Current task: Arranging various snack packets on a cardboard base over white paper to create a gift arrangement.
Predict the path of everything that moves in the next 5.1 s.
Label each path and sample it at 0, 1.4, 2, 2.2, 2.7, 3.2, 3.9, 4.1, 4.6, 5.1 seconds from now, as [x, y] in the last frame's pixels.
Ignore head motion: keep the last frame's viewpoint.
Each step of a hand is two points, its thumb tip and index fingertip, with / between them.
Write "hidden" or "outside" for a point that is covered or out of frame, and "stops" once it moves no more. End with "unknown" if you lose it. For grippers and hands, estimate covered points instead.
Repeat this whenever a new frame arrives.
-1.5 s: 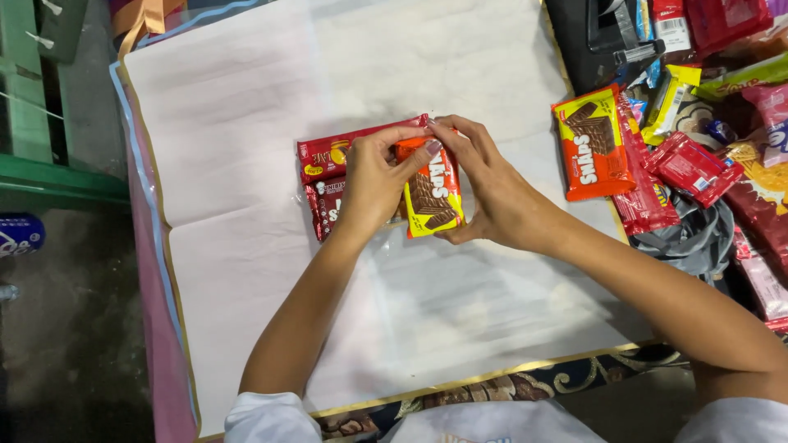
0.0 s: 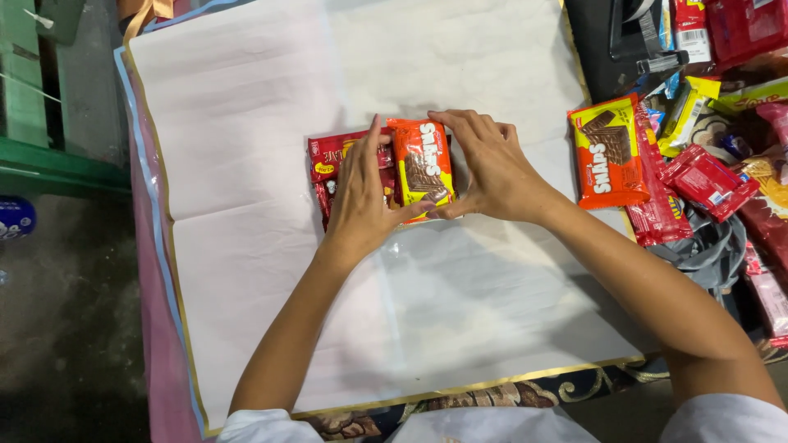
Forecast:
orange and yellow Snaps wafer packet: [422, 169] [425, 166] [428, 167] [427, 167] [425, 166] [404, 159] [327, 185] [328, 185] [322, 180] [323, 178]
left hand: [439, 206]/[377, 116] [413, 190]/[416, 142] [421, 202]/[412, 149] [422, 202]/[410, 150] [421, 204]/[412, 150] [410, 205]/[380, 128] [297, 209]/[314, 213] [317, 216]/[316, 226] [303, 205]/[297, 204] [317, 204]/[305, 205]
right hand: [432, 220]/[430, 118] [434, 219]/[421, 123] [431, 221]/[422, 128] [430, 221]/[418, 129] [424, 211]/[420, 125] [417, 179]/[410, 91] [310, 159]/[315, 101] [309, 154]/[315, 111] [364, 142]/[340, 115] [362, 194]/[349, 154]

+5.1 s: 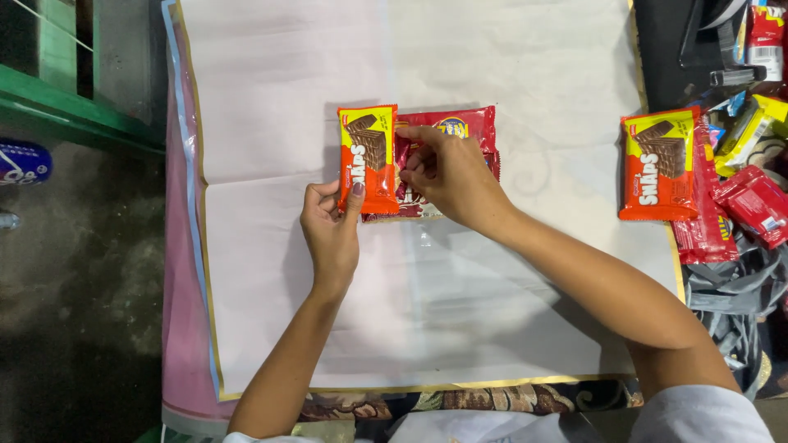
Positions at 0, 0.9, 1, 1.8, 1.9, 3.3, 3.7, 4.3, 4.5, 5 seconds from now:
orange and yellow Snaps wafer packet: [368, 159] [381, 163] [382, 163] [385, 166] [385, 164] [392, 163] stops
red Biskuat packet with tiger mascot: [755, 206] [755, 206] [755, 206] [755, 206] [755, 206] [755, 206] [755, 206] [759, 196] outside outside
left hand: [361, 185]/[346, 185] [383, 198]/[356, 173] [383, 197]/[355, 172] [357, 187]/[353, 166] [356, 186]/[353, 163] [550, 241]/[554, 196] [683, 206]/[684, 157] [678, 217]/[689, 153] [686, 203]/[690, 149] [672, 201]/[687, 154]
right hand: [407, 179]/[399, 137] [403, 162]/[404, 142] [398, 163]/[403, 143] [392, 187]/[401, 124] [394, 191]/[400, 123] [643, 170]/[647, 147] outside [745, 204]/outside outside outside

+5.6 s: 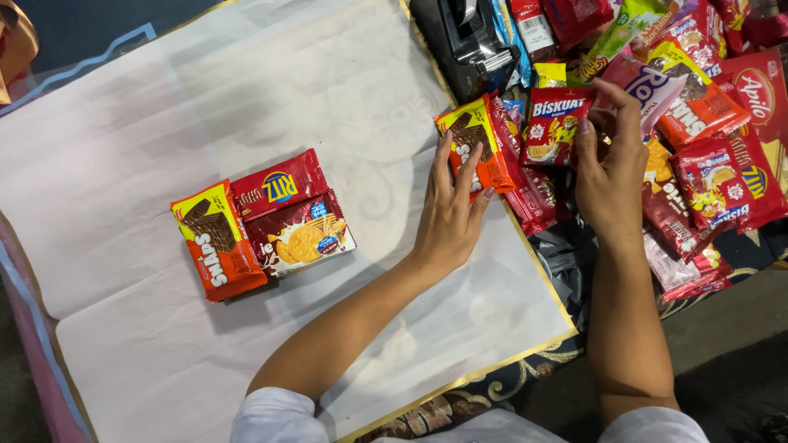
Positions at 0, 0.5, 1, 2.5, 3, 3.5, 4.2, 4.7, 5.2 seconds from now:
red Biskuat packet with tiger mascot: [557, 126] [520, 175] [488, 152] [438, 144] [433, 142] [433, 142] [423, 140] [413, 136] [415, 137]
red Biskuat packet with round biscuit picture: [713, 185] [713, 185] [711, 150] [466, 142] [457, 138] [459, 139] [448, 137] [435, 133] [438, 133]
long red Ritz cracker packet: [523, 181] [523, 181] [523, 181] [523, 181] [528, 159] [560, 109] [581, 125] stops
left hand: [490, 188]/[480, 144] [507, 205]/[481, 145] [474, 180]/[454, 143] [464, 170]/[423, 147] [460, 164]/[421, 145] [455, 168]/[423, 148] [449, 161]/[415, 146] [434, 160]/[409, 149] [435, 161]/[412, 148]
right hand: [586, 119]/[594, 85] [536, 171]/[553, 140] [693, 143]/[727, 111] [554, 124]/[582, 109] [531, 148]/[544, 151] [551, 136]/[568, 137] [590, 129]/[596, 102] [462, 211]/[472, 154] [506, 162]/[534, 134]

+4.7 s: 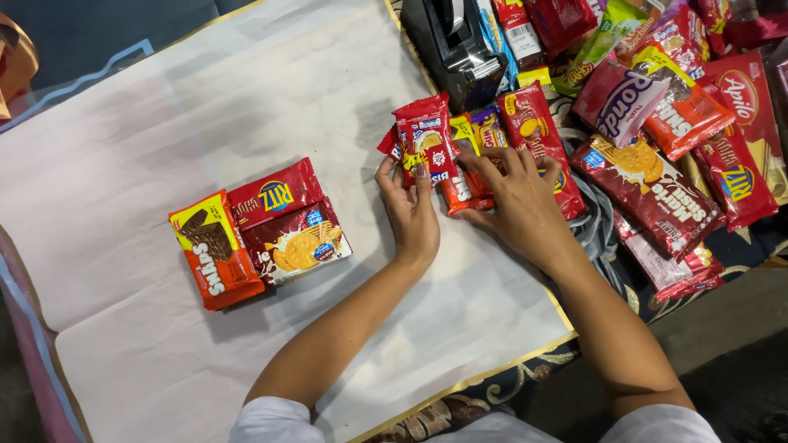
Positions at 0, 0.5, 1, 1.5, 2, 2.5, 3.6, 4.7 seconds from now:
red Biskuat packet with tiger mascot: [405, 144] [408, 144] [437, 151] [444, 154] [440, 150] [435, 153] [284, 244] [297, 251]
red Biskuat packet with round biscuit picture: [426, 140] [429, 141] [460, 150] [469, 152] [465, 153] [454, 136] [295, 228] [314, 241]
bunch of purple JellyGum and blue-pink candy packets: [489, 135] [489, 135] [501, 144] [509, 143] [530, 116] [454, 171] [278, 291] [299, 226]
left hand: [426, 167]/[402, 156] [427, 167]/[404, 156] [453, 174]/[421, 155] [459, 180]/[429, 158] [458, 178]/[419, 151] [443, 184]/[414, 156] [293, 279]/[269, 258] [291, 285]/[285, 255]
right hand: [455, 216]/[463, 160] [497, 167]/[524, 139] [493, 173]/[516, 133] [509, 173]/[530, 127] [554, 138]/[566, 129] [471, 177]/[501, 127] [313, 265]/[332, 213] [321, 271]/[321, 221]

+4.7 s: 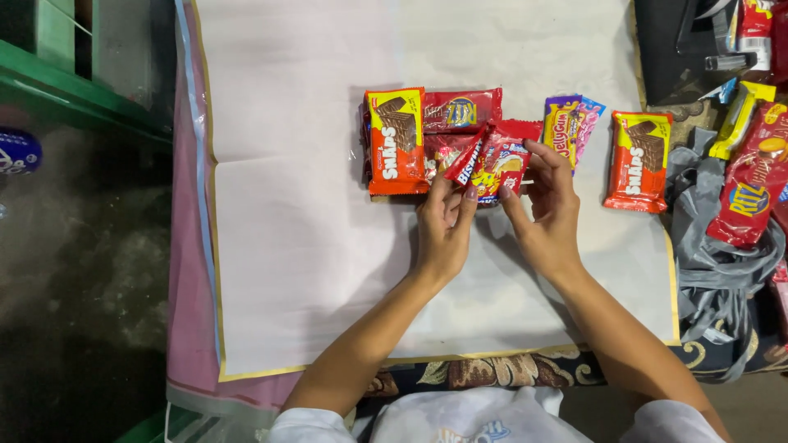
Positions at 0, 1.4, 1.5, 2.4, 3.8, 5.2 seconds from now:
red Biskuat packet with tiger mascot: [478, 164] [483, 153] [480, 152] [459, 154] [453, 151] [453, 151]
red Biskuat packet with round biscuit picture: [508, 158] [551, 146] [551, 146] [551, 146] [525, 152] [490, 143]
left hand: [475, 189]/[468, 163] [393, 172]/[387, 150] [375, 159]/[373, 137] [413, 164]/[396, 118] [412, 165]/[414, 135] [412, 165]/[415, 134]
right hand: [500, 188]/[530, 140] [506, 173]/[512, 143] [507, 172]/[513, 142] [476, 193]/[471, 155] [509, 177]/[521, 144] [497, 210]/[513, 132]

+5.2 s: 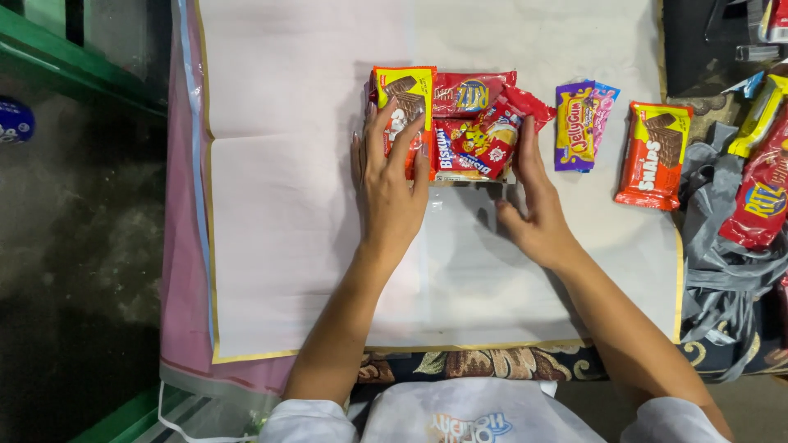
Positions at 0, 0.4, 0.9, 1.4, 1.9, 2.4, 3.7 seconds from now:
red Biskuat packet with round biscuit picture: [502, 132] [499, 145] [490, 146] [478, 144] stops
left hand: [418, 151]/[424, 119] [418, 152]/[424, 120] [388, 145]/[381, 111] [395, 144]/[373, 113] [394, 144]/[374, 113] [407, 139]/[406, 107] [458, 161]/[452, 141]
right hand: [505, 203]/[527, 121] [516, 169]/[516, 150] [516, 161]/[523, 130] [498, 175]/[510, 138] [500, 174]/[499, 146] [491, 181]/[481, 157] [511, 169]/[501, 153]

